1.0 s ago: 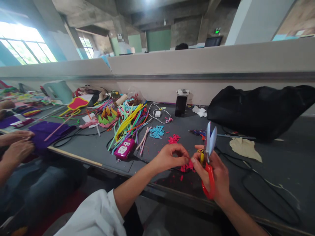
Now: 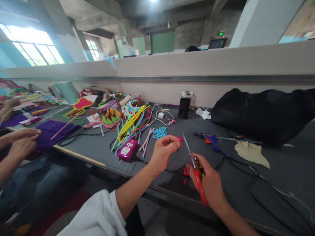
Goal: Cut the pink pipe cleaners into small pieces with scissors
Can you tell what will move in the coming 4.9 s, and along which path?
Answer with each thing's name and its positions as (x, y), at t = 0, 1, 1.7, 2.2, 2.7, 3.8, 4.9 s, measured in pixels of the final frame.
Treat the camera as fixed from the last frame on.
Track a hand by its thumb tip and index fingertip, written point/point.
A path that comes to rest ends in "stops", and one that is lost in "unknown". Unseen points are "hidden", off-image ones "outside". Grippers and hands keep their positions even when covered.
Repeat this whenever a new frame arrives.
scissors with red and yellow handles: (195, 168) (193, 169) (197, 171) (200, 188) (231, 179) (209, 171) (205, 162)
left hand: (181, 144)/(180, 144) (180, 144)/(178, 145) (178, 144)/(175, 144) (178, 141)/(176, 142) (179, 150)/(182, 151) (195, 173)/(195, 172) (192, 164)/(193, 165)
right hand: (190, 165)/(190, 156) (189, 167)/(189, 159) (193, 168)/(192, 160) (196, 183)/(191, 171) (217, 172)/(219, 163) (200, 167)/(201, 159) (197, 160)/(197, 153)

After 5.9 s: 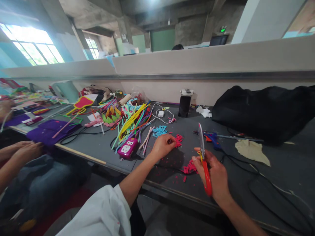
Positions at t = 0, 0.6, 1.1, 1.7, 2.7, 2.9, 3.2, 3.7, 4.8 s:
scissors with red and yellow handles: (204, 159) (204, 160) (205, 160) (211, 158) (208, 159) (209, 158) (208, 159) (214, 158) (195, 162)
small pink pipe cleaner piece: hidden (189, 159) (190, 161) hidden (179, 142) hidden hidden hidden hidden
small pink pipe cleaner piece: hidden hidden hidden hidden hidden hidden (193, 161) (193, 154) (178, 136)
left hand: (175, 143)/(176, 144) (189, 159)/(188, 158) (188, 162)/(189, 162) (180, 168)/(188, 162) (179, 145)/(181, 144) (195, 160)/(195, 160) (193, 160)/(193, 163) (191, 156)/(189, 157) (178, 138)/(177, 138)
right hand: (195, 157)/(195, 150) (194, 158)/(193, 150) (193, 158)/(193, 150) (200, 156)/(198, 148) (197, 157)/(196, 149) (198, 156)/(198, 148) (197, 157)/(197, 149) (201, 154)/(204, 146) (194, 162)/(192, 151)

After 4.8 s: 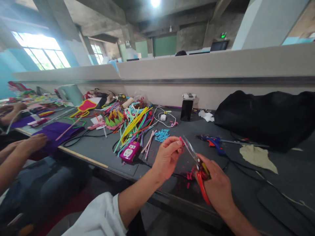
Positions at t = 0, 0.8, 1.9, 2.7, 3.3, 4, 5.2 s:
scissors with red and yellow handles: (199, 168) (199, 167) (195, 175) (208, 170) (206, 169) (197, 169) (199, 170)
small pink pipe cleaner piece: hidden hidden hidden hidden (195, 169) (180, 141) (181, 142)
left hand: (182, 143)/(180, 142) (183, 145)/(181, 143) (176, 140)/(173, 146) (195, 165)/(194, 166) (194, 169)/(196, 171) (182, 146)/(180, 146) (183, 146)/(181, 146)
right hand: (198, 168)/(195, 155) (199, 169)/(194, 157) (201, 173)/(192, 161) (201, 165)/(202, 155) (200, 165)/(200, 155) (195, 168)/(194, 158) (197, 169)/(194, 161)

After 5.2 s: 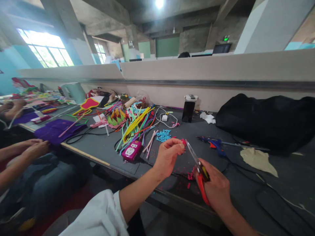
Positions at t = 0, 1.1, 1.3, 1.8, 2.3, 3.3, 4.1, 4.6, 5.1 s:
scissors with red and yellow handles: (200, 170) (210, 174) (212, 170) (202, 172) (197, 173) (196, 172) (195, 185) (196, 204) (208, 218)
small pink pipe cleaner piece: hidden hidden (198, 171) (184, 143) (183, 142) (184, 142) (179, 138) (176, 142) hidden
left hand: (185, 146)/(184, 146) (194, 173)/(195, 173) (198, 170)/(198, 172) (186, 147)/(185, 147) (185, 147)/(183, 146) (185, 148)/(184, 147) (180, 142)/(179, 142) (175, 145)/(177, 144) (191, 167)/(196, 168)
right hand: (198, 170)/(196, 161) (201, 169)/(200, 157) (203, 165)/(203, 155) (197, 167)/(198, 157) (193, 169)/(193, 161) (195, 172)/(193, 163) (193, 181)/(188, 171) (203, 195)/(190, 184) (213, 209)/(199, 196)

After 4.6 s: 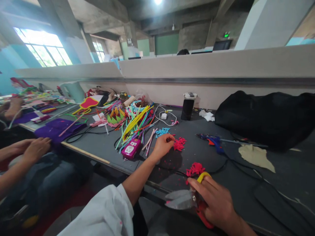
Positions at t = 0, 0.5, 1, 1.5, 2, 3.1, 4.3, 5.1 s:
scissors with red and yellow handles: (193, 199) (205, 212) (201, 209) (218, 184) (215, 172) (198, 166) (206, 173) (209, 168)
small pink pipe cleaner piece: hidden hidden hidden (195, 159) (200, 166) (183, 139) hidden hidden
left hand: (174, 142)/(176, 141) (190, 164)/(194, 165) (192, 170)/(191, 170) (195, 160)/(195, 161) (199, 170)/(199, 169) (185, 143)/(183, 142) (190, 164)/(192, 164) (194, 166)/(197, 168)
right hand: (201, 191)/(188, 180) (211, 204)/(197, 192) (206, 202)/(193, 189) (207, 176)/(208, 166) (204, 166)/(208, 155) (195, 164)/(194, 155) (198, 168)/(200, 156) (201, 163)/(202, 153)

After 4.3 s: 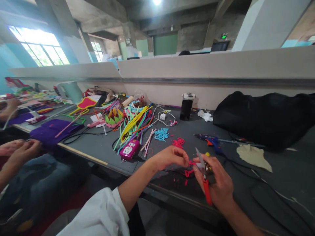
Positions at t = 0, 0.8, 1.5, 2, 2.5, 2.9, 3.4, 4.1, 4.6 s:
scissors with red and yellow handles: (205, 174) (208, 169) (194, 169) (194, 168) (194, 169) (201, 173) (204, 173) (206, 167) (195, 169)
small pink pipe cleaner piece: hidden (195, 168) (180, 139) (180, 140) (180, 140) (183, 145) hidden hidden hidden
small pink pipe cleaner piece: hidden hidden hidden hidden hidden hidden hidden (194, 168) (181, 141)
left hand: (189, 165)/(190, 165) (193, 167)/(196, 169) (181, 144)/(179, 145) (183, 145)/(181, 145) (183, 145)/(181, 145) (185, 151)/(184, 150) (188, 170)/(192, 169) (191, 166)/(194, 169) (182, 145)/(180, 144)
right hand: (196, 169)/(199, 157) (200, 164)/(201, 153) (192, 167)/(191, 158) (193, 167)/(192, 159) (193, 168)/(191, 160) (196, 170)/(195, 161) (197, 169)/(196, 157) (199, 164)/(199, 153) (190, 166)/(191, 156)

